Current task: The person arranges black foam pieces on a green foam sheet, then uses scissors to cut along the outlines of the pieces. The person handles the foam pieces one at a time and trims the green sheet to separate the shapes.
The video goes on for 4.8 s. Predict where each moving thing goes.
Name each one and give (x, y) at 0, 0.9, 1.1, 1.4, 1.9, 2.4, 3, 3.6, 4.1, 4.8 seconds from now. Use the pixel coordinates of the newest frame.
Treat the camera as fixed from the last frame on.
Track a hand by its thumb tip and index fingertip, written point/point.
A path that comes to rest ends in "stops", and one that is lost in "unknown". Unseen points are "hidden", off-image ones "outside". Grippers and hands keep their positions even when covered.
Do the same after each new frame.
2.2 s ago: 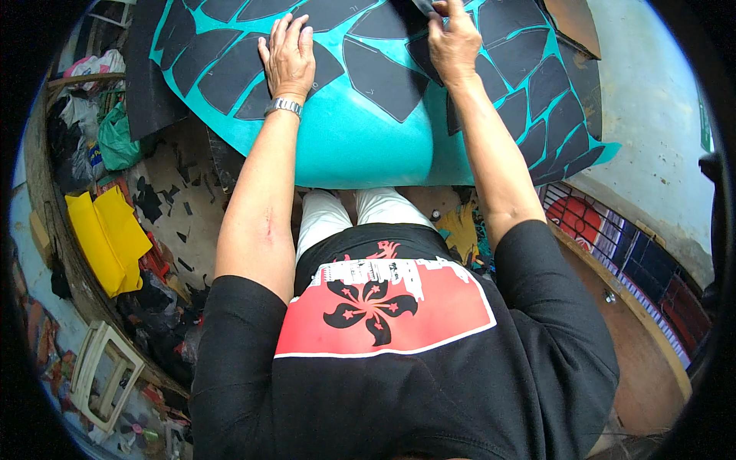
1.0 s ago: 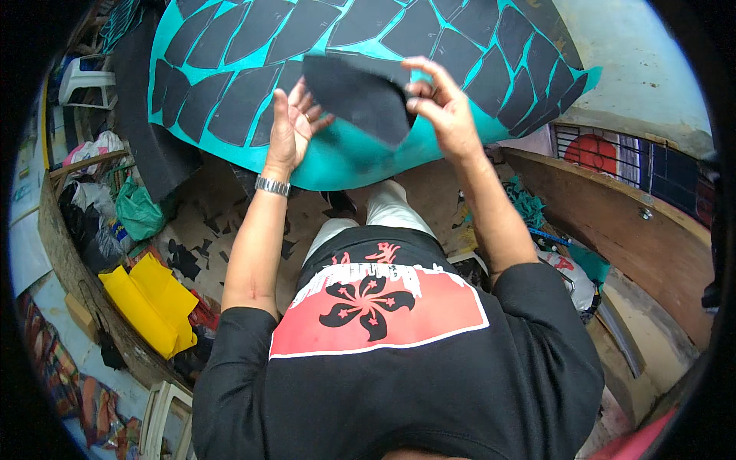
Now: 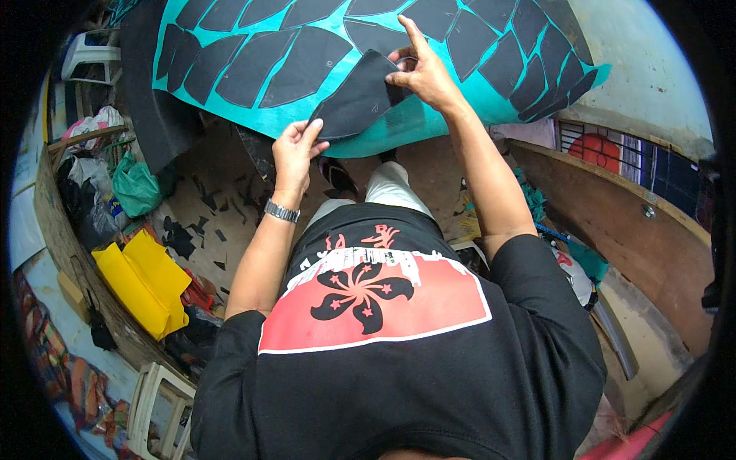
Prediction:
black foam piece: (359, 98) (347, 103) stops
left hand: (318, 122)/(316, 120) (315, 133)/(314, 134) (315, 133)/(314, 134) (315, 132)/(314, 132) (314, 145)/(303, 126) (339, 168)/(330, 125) (318, 158)/(319, 125) (351, 118)/(344, 79) (345, 98)/(334, 63) (352, 125)/(353, 84)
right hand: (387, 82)/(398, 20) (376, 72)/(388, 22) (375, 72)/(382, 24) (374, 73)/(370, 28) (314, 72)/(317, 32) (303, 76)/(302, 38) (304, 107)/(302, 68) (345, 53)/(351, 20) unknown

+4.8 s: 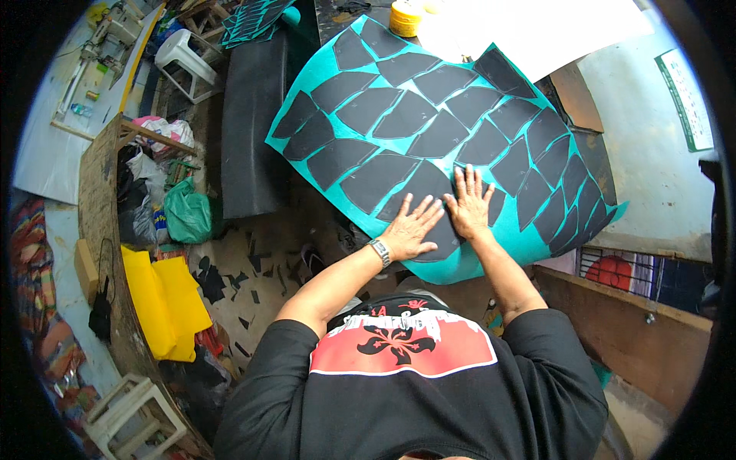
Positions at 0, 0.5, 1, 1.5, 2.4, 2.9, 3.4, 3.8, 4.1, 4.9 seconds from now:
yellow and black scissors: hidden hidden hidden (474, 62) (326, 169) (329, 195) (359, 231) (366, 280) (361, 293) (374, 316)
left hand: (434, 248)/(442, 214) (341, 181)/(347, 173) (364, 134)/(371, 107) (364, 148)/(373, 115) (317, 196)/(338, 171) (316, 209)/(325, 213) (341, 239)/(349, 241) (351, 284)/(369, 280) (369, 255)/(404, 239) (400, 251)/(426, 257)
right hand: (445, 196)/(458, 170) (419, 187)/(437, 162) (440, 82)/(449, 71) (479, 55)/(491, 51) (327, 165)/(337, 150) (344, 210)/(351, 202) (338, 251)/(342, 241) (345, 305)/(349, 293) (344, 310)/(348, 308) (368, 322)/(357, 323)

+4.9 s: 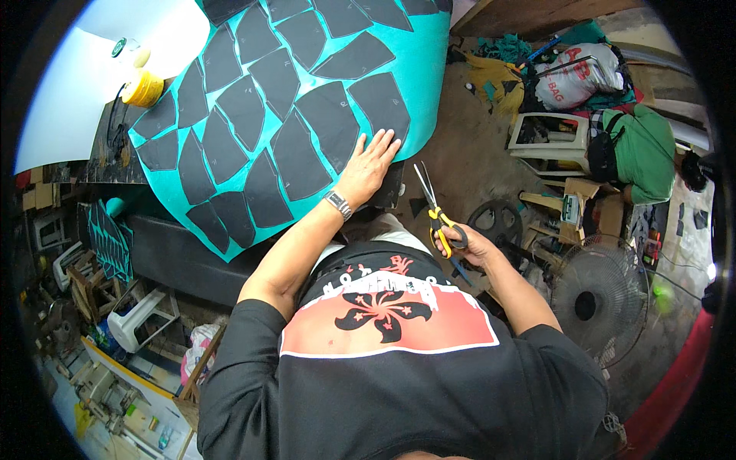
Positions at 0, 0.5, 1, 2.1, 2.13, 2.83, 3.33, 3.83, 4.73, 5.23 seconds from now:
yellow and black scissors: (437, 215) (427, 190) (426, 189) (354, 242) (349, 236) (340, 238) (345, 235) (349, 235) (350, 235) (341, 239)
left hand: (381, 163)/(397, 139) (379, 172)/(395, 148) (381, 173)/(396, 149) (287, 227)/(292, 210) (289, 224)/(295, 208) (303, 229)/(308, 212) (289, 243)/(289, 211) (296, 236)/(298, 214) (295, 236)/(297, 205) (297, 229)/(306, 204)
right hand: (441, 225)/(437, 234) (435, 200)/(425, 214) (436, 198)/(426, 213) (359, 256)/(365, 258) (356, 253)/(362, 258) (344, 250)/(349, 260) (350, 247)/(352, 258) (353, 246)/(353, 258) (355, 245)/(356, 259) (342, 249)/(347, 260)

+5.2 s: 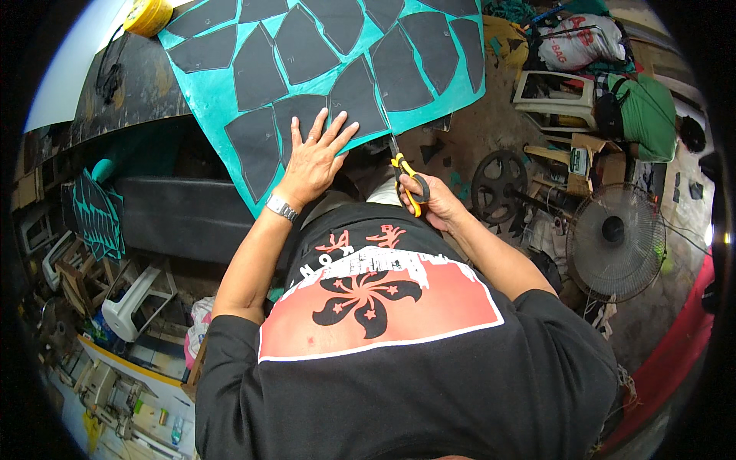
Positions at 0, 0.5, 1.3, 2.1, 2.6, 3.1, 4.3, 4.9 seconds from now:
green foam sheet with black shapes: (339, 34) (339, 34) (345, 27) (349, 27) (351, 30) stops
yellow and black scissors: (399, 161) (396, 126) (390, 101) (381, 78) (382, 72) (382, 66) (380, 63) (387, 55)
left hand: (341, 155)/(356, 124) (342, 157)/(357, 126) (333, 162)/(347, 128) (311, 164)/(322, 132) (307, 173)/(315, 143) (306, 177)/(313, 147) (298, 179)/(306, 155) (307, 181)/(318, 150)
right hand: (403, 170)/(403, 185) (399, 136)/(397, 155) (393, 112)/(396, 131) (385, 81)/(376, 100) (386, 74)/(384, 96) (394, 70)/(383, 84) (395, 66)/(377, 82) (398, 56)/(395, 75)

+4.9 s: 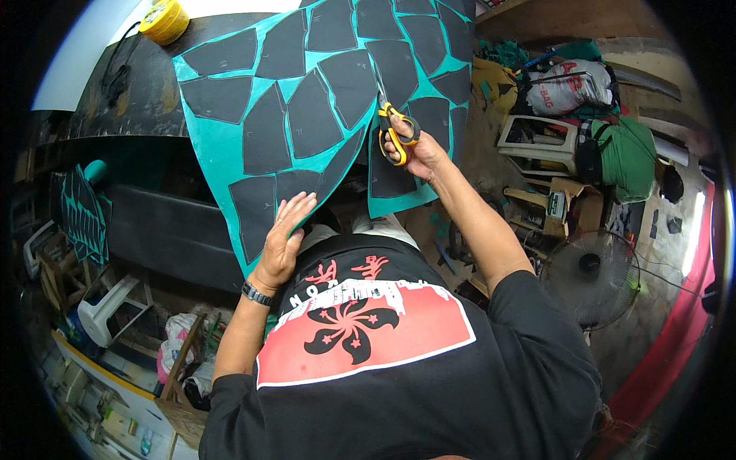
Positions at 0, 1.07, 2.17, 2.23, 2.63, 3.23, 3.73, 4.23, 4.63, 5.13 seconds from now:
green foam sheet with black shapes: (359, 87) (357, 86) (354, 66) (354, 65) (350, 62) (346, 62) (338, 61) (334, 63) (329, 66) (314, 70)
yellow and black scissors: (385, 112) (379, 99) (400, 60) (400, 60) (400, 61) (396, 40) (371, 38) (351, 35) (340, 32) (340, 39)
left hand: (302, 231)/(313, 201) (343, 191)/(333, 159) (360, 130)/(353, 104) (361, 130)/(354, 105) (358, 127)/(352, 102) (363, 128)/(356, 100) (366, 126)/(359, 100) (366, 131)/(360, 103) (367, 133)/(360, 105) (359, 130)/(350, 102)
right hand: (395, 115)/(390, 131) (381, 107)/(385, 122) (421, 45)/(402, 67) (420, 44)/(403, 67) (423, 42)/(396, 66) (416, 28)/(403, 50) (386, 24)/(403, 37) (366, 19)/(376, 33) (353, 16)/(365, 22) (350, 27)/(370, 31)

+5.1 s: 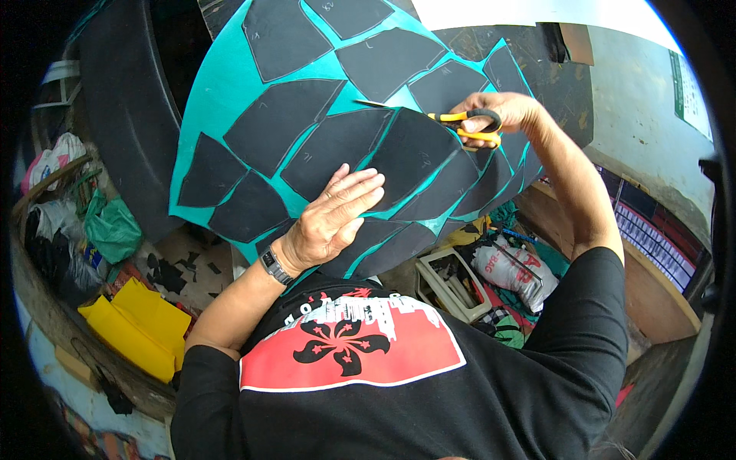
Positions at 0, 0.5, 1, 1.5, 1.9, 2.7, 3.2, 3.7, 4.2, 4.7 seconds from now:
green foam sheet with black shapes: (393, 130) (380, 123) (375, 121) (367, 124) (372, 124) (363, 125) (352, 128) (337, 129) (323, 117) (329, 103)
yellow and black scissors: (440, 118) (434, 178) (434, 180) (397, 91) (379, 71) (355, 70) (342, 71) (344, 72) (250, 67) hidden
left hand: (357, 218)/(380, 190) (351, 218)/(373, 188) (354, 217)/(376, 189) (344, 233)/(368, 206) (348, 236)/(373, 214) (356, 248)/(380, 220) (351, 257)/(376, 231) (345, 276)/(369, 248) (329, 289)/(361, 259) (294, 300)/(323, 266)
right hand: (465, 129)/(466, 140) (425, 157)/(422, 175) (417, 165)/(418, 178) (423, 91)/(427, 110) (405, 78)/(421, 77) (376, 75)/(396, 72) (353, 81)/(379, 89) (346, 70)/(351, 92) (355, 125)/(346, 125) (313, 83)/(300, 91)

